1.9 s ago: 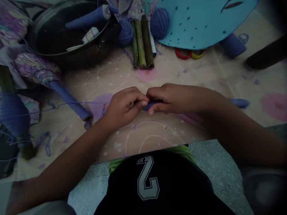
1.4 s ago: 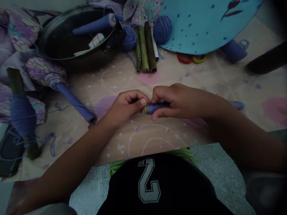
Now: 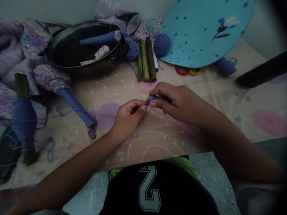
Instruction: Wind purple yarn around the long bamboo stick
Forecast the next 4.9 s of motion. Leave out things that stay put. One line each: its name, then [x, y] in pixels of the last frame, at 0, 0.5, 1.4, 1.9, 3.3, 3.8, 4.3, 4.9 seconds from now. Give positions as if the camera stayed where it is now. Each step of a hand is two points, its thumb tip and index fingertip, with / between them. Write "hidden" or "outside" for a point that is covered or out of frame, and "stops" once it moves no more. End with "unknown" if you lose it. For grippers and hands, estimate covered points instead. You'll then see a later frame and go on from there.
long bamboo stick wrapped in purple yarn: [188, 109] [192, 108] [193, 100] [190, 100] [186, 102] [188, 105] [189, 105] [190, 107]
left hand: [149, 106]/[148, 108] [148, 106]/[148, 107] [147, 107]/[149, 108] [146, 105]/[147, 107] [146, 105]/[145, 109] [145, 104]/[145, 106] stops
right hand: [151, 102]/[150, 96] [153, 102]/[149, 98] [154, 102]/[150, 103] [152, 103]/[148, 100] [151, 102]/[154, 103] [151, 102]/[153, 98] [151, 103]/[154, 100] [152, 103]/[155, 97]

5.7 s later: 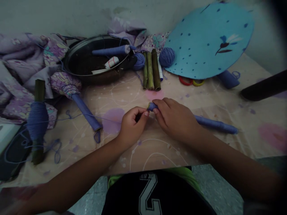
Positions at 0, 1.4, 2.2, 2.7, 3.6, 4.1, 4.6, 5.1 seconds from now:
long bamboo stick wrapped in purple yarn: [193, 118] [194, 121] [195, 122] [192, 119] [192, 118] [186, 119] [188, 120] [185, 114]
right hand: [155, 110]/[154, 106] [157, 114]/[155, 112] [157, 113]/[156, 108] [156, 113]/[152, 108] [157, 111]/[153, 108] [155, 113]/[150, 103] [158, 111]/[154, 105] [159, 111]/[156, 105]

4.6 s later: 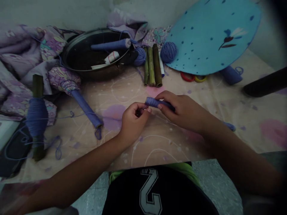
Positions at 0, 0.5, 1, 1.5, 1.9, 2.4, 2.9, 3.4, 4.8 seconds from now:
long bamboo stick wrapped in purple yarn: [190, 115] [187, 109] [188, 108] [189, 109] [191, 110] [190, 110] [198, 117] [186, 120] [192, 125]
purple yarn strand: [104, 117] [103, 117] [104, 116] [105, 116] [105, 118] [105, 119] [91, 119] [93, 120] [97, 124]
left hand: [150, 109]/[147, 109] [147, 108]/[146, 109] [148, 106]/[147, 110] [149, 107]/[148, 112] [150, 110]/[150, 112] [150, 111]/[149, 115] [146, 120]/[150, 120] stops
right hand: [160, 107]/[156, 101] [161, 107]/[158, 101] [160, 105]/[157, 98] [157, 108]/[157, 105] [159, 107]/[158, 106] [157, 108]/[155, 105] [155, 124]/[154, 121] [155, 128]/[153, 123] [153, 119]/[156, 120]

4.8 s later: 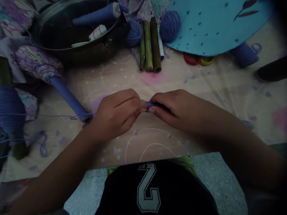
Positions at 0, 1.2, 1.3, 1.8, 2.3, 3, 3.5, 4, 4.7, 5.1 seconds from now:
long bamboo stick wrapped in purple yarn: [197, 116] [202, 110] [201, 111] [198, 115] [200, 119] [204, 110] [206, 112] [202, 118] [196, 125] [199, 118]
purple yarn strand: [74, 117] [77, 115] [77, 116] [72, 114] [69, 111] [89, 116] [74, 117] [72, 117] [71, 118] [85, 117]
left hand: [142, 110]/[146, 109] [145, 112]/[143, 113] [143, 113]/[141, 113] [141, 114]/[141, 113] [141, 110]/[142, 113] [152, 110]/[150, 114] [142, 116]/[147, 114] [145, 112]/[148, 113] [151, 117]/[143, 120] [149, 106]/[146, 111]
right hand: [149, 109]/[153, 111] [156, 102]/[155, 103] [155, 102]/[155, 103] [151, 106]/[155, 110] [148, 117]/[153, 122] [159, 102]/[164, 109] [154, 102]/[165, 110] [150, 106]/[160, 116] [147, 132]/[149, 128] [158, 126]/[161, 109]

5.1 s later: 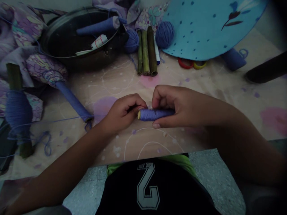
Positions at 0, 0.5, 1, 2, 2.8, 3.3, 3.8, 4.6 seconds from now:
long bamboo stick wrapped in purple yarn: [187, 116] [192, 107] [189, 117] [191, 112] [191, 110] [189, 120] [185, 123] [194, 110]
purple yarn strand: [87, 116] [84, 119] [76, 120] [86, 116] [91, 117] [79, 123] [71, 127] [84, 126]
left hand: [145, 106]/[143, 112] [144, 118]/[146, 117] [140, 115]/[141, 117] [142, 112]/[140, 118] [144, 120]/[142, 121] [143, 120]/[142, 121] [146, 116]/[141, 121] [143, 126]/[147, 124]
right hand: [153, 124]/[156, 109] [154, 109]/[160, 96] [150, 124]/[152, 112] [156, 121]/[154, 99] [152, 115]/[156, 96] [148, 130]/[149, 115] [151, 136]/[152, 118] [156, 114]/[156, 97]

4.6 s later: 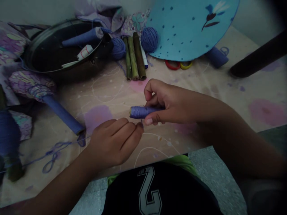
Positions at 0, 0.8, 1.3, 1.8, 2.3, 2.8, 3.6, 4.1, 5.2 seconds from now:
long bamboo stick wrapped in purple yarn: [181, 114] [177, 127] [178, 117] [179, 114] [176, 116] [178, 116] [174, 117] [164, 109] [172, 102]
purple yarn strand: [71, 143] [61, 149] [75, 143] [75, 142] [66, 145] [66, 146] [64, 146] [53, 152] [68, 147]
left hand: [135, 133]/[139, 131] [137, 125]/[135, 130] [140, 121]/[140, 126] [137, 130]/[138, 130] [133, 126]/[136, 124] [132, 119]/[136, 121] [128, 112]/[133, 115] [130, 110]/[129, 116] [132, 114]/[135, 117]
right hand: [146, 121]/[144, 104] [142, 143]/[142, 124] [147, 125]/[140, 104] [144, 124]/[144, 107] [139, 125]/[146, 119] [141, 126]/[142, 120] [140, 118]/[137, 114] [141, 116]/[136, 113] [142, 103]/[141, 99]

